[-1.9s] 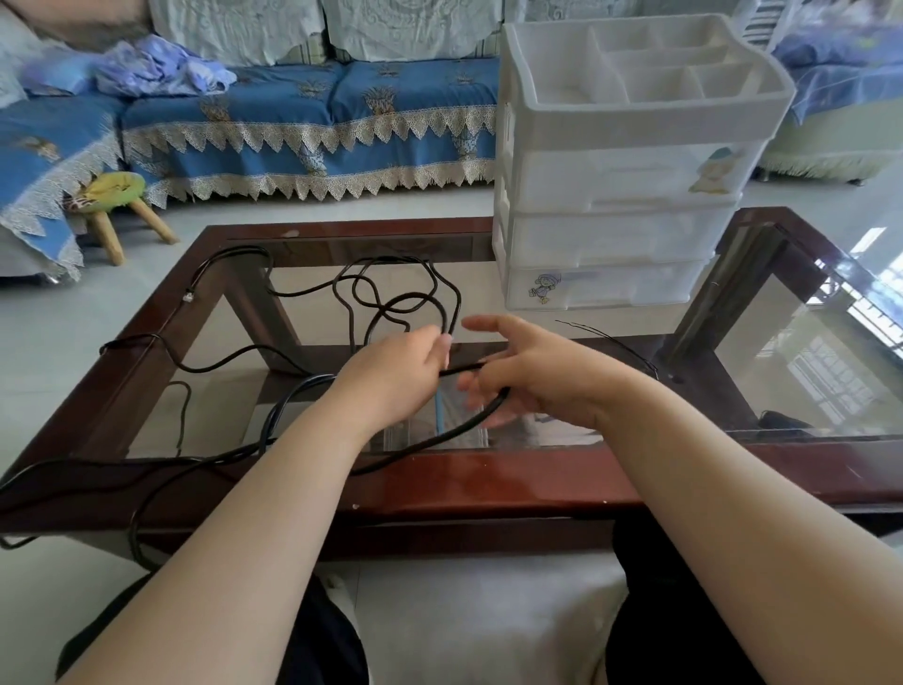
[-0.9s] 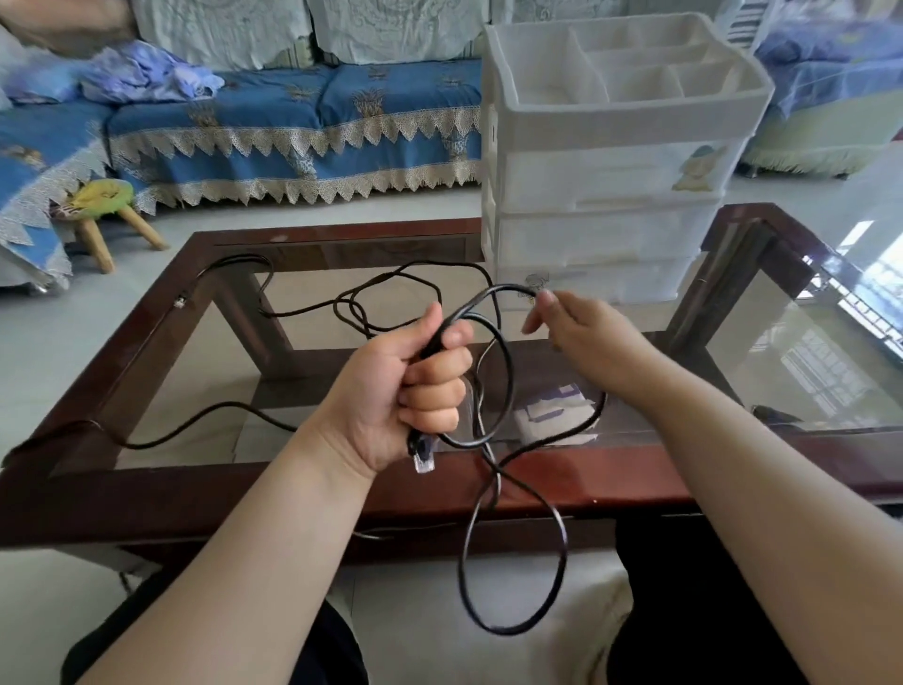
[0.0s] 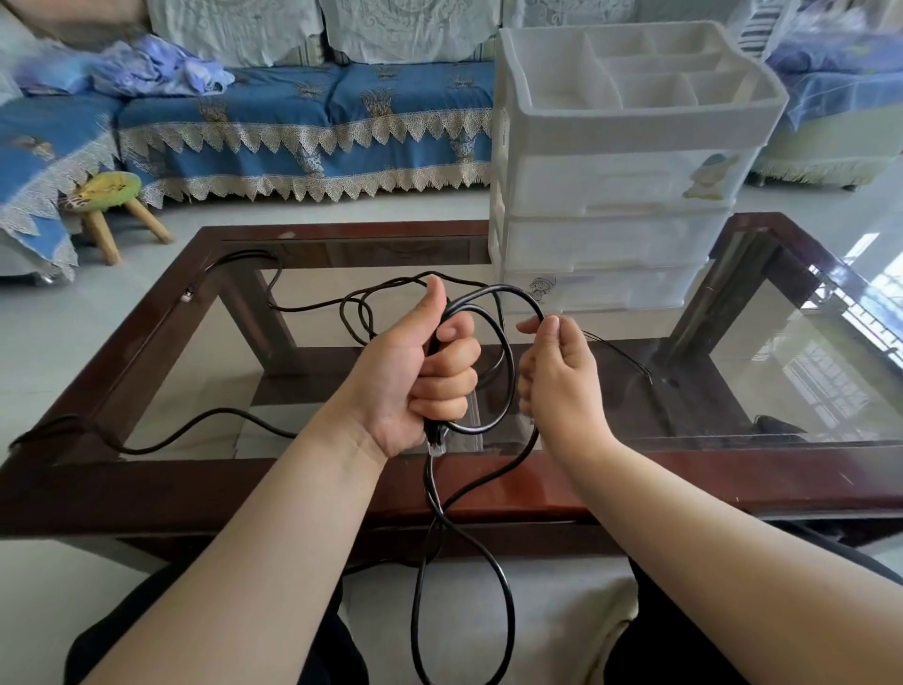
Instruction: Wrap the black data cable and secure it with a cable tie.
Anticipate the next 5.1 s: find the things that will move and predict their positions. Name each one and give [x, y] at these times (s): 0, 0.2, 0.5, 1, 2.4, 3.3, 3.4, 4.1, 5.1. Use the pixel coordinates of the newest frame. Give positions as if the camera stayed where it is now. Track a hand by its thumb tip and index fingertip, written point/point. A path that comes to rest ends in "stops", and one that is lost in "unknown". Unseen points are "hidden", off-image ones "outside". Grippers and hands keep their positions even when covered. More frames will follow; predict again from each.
black data cable: [505, 370] [480, 383] [441, 365] [438, 384] [470, 422] [499, 418] [502, 422] [516, 433] [472, 390]
left hand: [433, 279]/[445, 339] [399, 285]/[407, 327] [372, 293]/[369, 322] [342, 281]/[340, 292] [478, 392]/[462, 436] [448, 292]/[432, 354] [437, 284]/[436, 356] [464, 312]/[459, 380] [409, 294]/[405, 313]
right hand: [547, 317]/[519, 336] [507, 330]/[474, 376] [470, 366]/[438, 413] [451, 401]/[447, 422] [476, 429]/[492, 412] [510, 344]/[499, 390] [524, 330]/[512, 387] [531, 308]/[551, 381] [512, 323]/[506, 370]

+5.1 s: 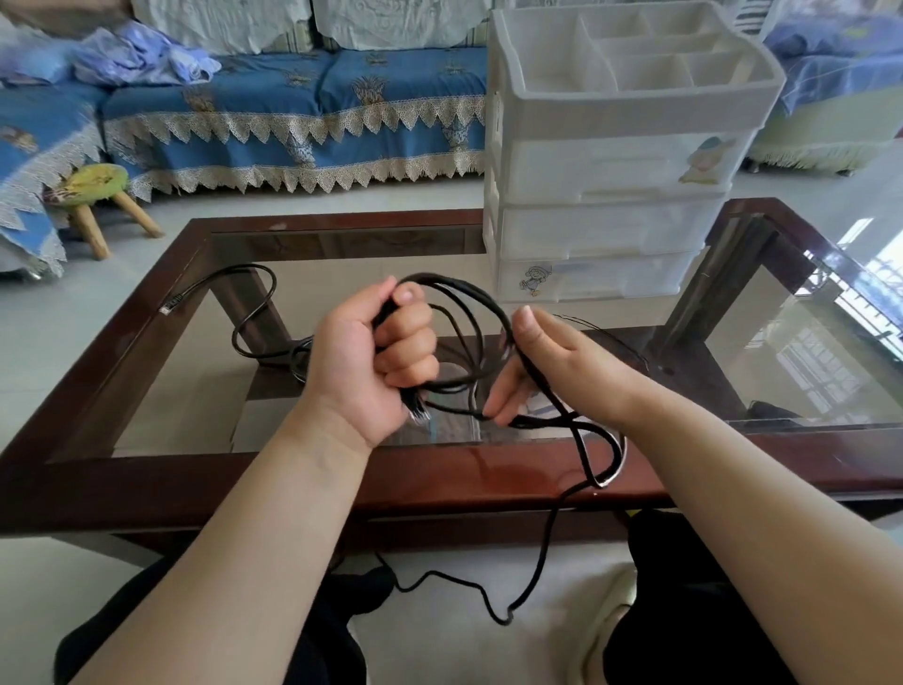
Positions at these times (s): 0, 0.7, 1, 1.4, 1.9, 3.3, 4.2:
black data cable: [468, 379] [451, 348] [449, 420] [449, 449] [461, 399] [463, 395] [491, 418]
left hand: [402, 283]/[399, 302] [369, 270]/[388, 295] [454, 301]/[468, 343] [444, 309]/[454, 349] [452, 317]/[428, 363] [393, 272]/[414, 343] [424, 293]/[436, 368]
right hand: [507, 310]/[503, 358] [515, 396]/[499, 385] [490, 418]/[476, 404] [451, 384]/[467, 364] [481, 433]/[468, 371] [494, 388]/[472, 358] [496, 327]/[464, 361]

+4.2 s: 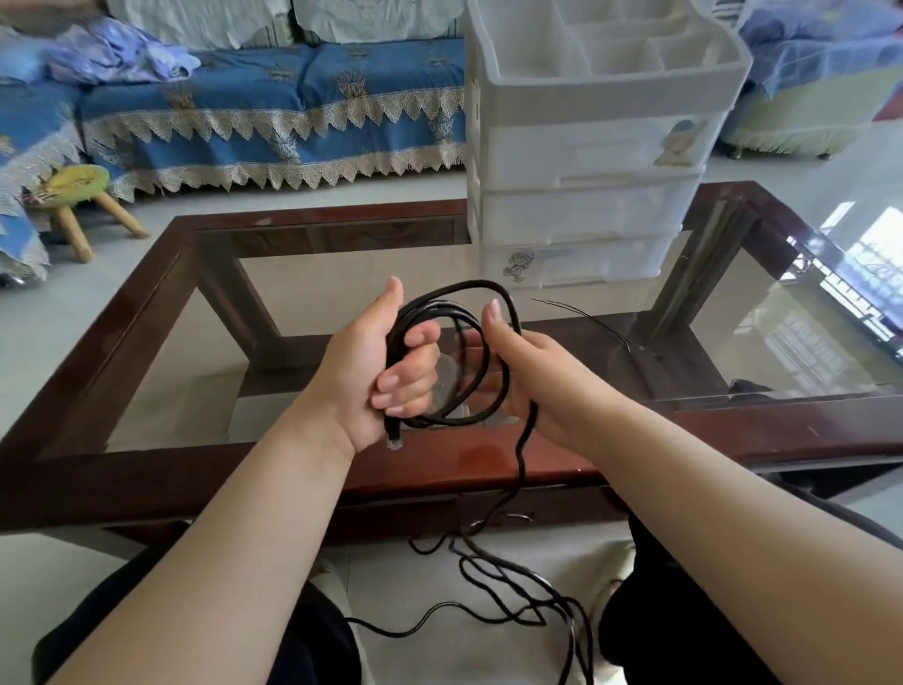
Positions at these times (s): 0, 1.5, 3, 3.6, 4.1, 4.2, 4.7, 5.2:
black data cable: [473, 395] [384, 316] [490, 389] [476, 367] [484, 367] [467, 346] [457, 355] [305, 304]
left hand: [404, 277]/[417, 347] [282, 288]/[287, 302] [415, 286]/[405, 336] [396, 261]/[387, 320] [398, 268]/[392, 322] [375, 260]/[377, 310] [358, 259]/[371, 311] [201, 287]/[218, 313]
right hand: [474, 306]/[447, 344] [432, 387]/[442, 390] [468, 280]/[444, 340] [473, 285]/[460, 349] [483, 284]/[506, 336] [472, 296]/[485, 347] [469, 298]/[467, 346] [439, 409]/[454, 415]

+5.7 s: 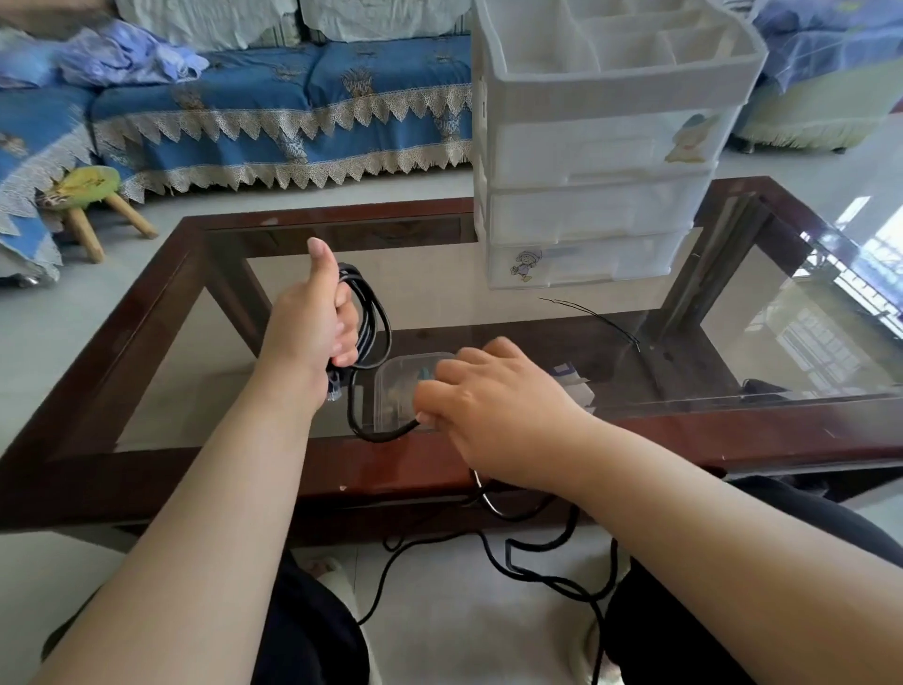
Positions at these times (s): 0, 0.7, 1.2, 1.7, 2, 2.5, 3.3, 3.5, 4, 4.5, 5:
black data cable: [367, 332] [487, 406] [481, 410] [478, 390] [482, 382] [424, 330] [416, 333] [417, 338] [340, 314] [320, 330] [466, 368]
left hand: [311, 234]/[339, 306] [428, 298]/[432, 368] [457, 317]/[444, 380] [415, 284]/[431, 351] [417, 296]/[443, 339] [327, 254]/[342, 290] [327, 297]/[343, 311] [329, 299]/[345, 313] [247, 274]/[275, 289] [263, 279]/[284, 301] [437, 308]/[438, 360]
right hand: [425, 408]/[438, 416] [452, 309]/[476, 310] [455, 306]/[490, 339] [456, 299]/[481, 329] [463, 298]/[499, 339] [472, 357]/[467, 349] [456, 353]/[479, 363] [495, 297]/[482, 309] [471, 305]/[472, 340] [573, 231]/[563, 257] [540, 327]/[551, 327]

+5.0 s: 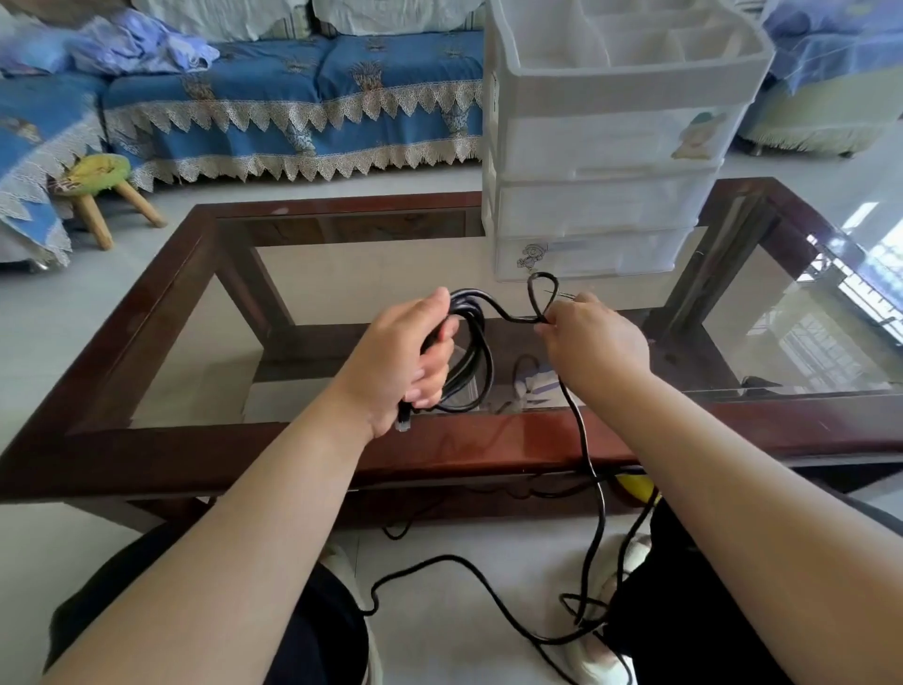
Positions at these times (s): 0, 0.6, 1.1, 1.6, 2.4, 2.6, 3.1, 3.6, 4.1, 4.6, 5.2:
black data cable: [473, 353] [541, 391] [410, 297] [438, 347] [483, 396] [468, 366] [411, 283] [460, 313] [445, 307] [313, 270] [372, 304]
left hand: [448, 292]/[448, 342] [477, 318]/[477, 350] [318, 254]/[312, 271] [358, 286]/[352, 304] [428, 330]/[424, 357] [394, 298]/[386, 329] [320, 256]/[317, 271] [380, 284]/[383, 296] [362, 271]/[360, 288] [210, 259]/[213, 272] [334, 241]/[351, 283]
right hand: [545, 316]/[555, 317] [554, 305]/[555, 254] [516, 310]/[531, 323] [502, 295]/[524, 222] [546, 272]/[537, 236] [523, 285]/[522, 272] [551, 240]/[540, 226] [518, 203]/[522, 190] [584, 207]/[573, 178] [463, 318]/[472, 319] [454, 385]/[439, 382]

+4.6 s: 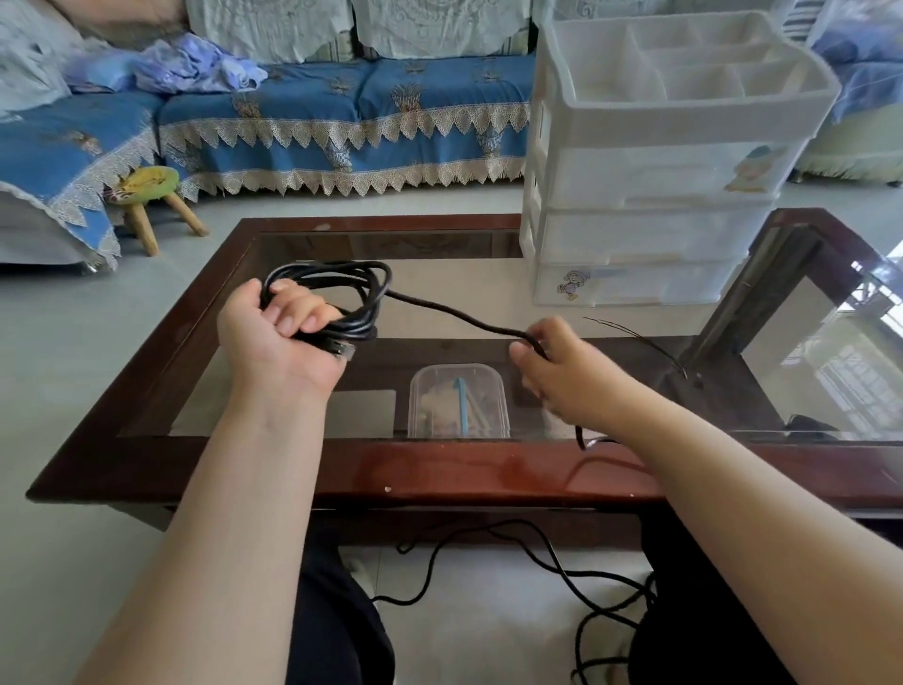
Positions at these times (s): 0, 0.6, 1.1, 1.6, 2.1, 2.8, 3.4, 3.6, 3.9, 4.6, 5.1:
black data cable: [367, 294] [424, 330] [451, 440] [551, 441] [540, 428] [536, 398] [383, 315] [398, 335] [464, 371] [527, 435] [499, 446]
left hand: [271, 280]/[276, 294] [390, 266]/[406, 308] [500, 349]/[483, 406] [512, 333]/[510, 393] [556, 406]/[506, 428] [494, 321]/[494, 374] [316, 298]/[310, 302] [335, 286]/[355, 302] [423, 286]/[446, 332] [514, 340]/[515, 399] [545, 393]/[517, 413]
right hand: [509, 346]/[518, 346] [500, 413]/[484, 409] [484, 394]/[496, 406] [525, 349]/[507, 331] [532, 351]/[572, 329] [565, 334]/[547, 377] [561, 419]/[571, 410] [545, 442]/[555, 437] [495, 463]/[496, 467] [507, 355]/[518, 352] [494, 354]/[529, 357]

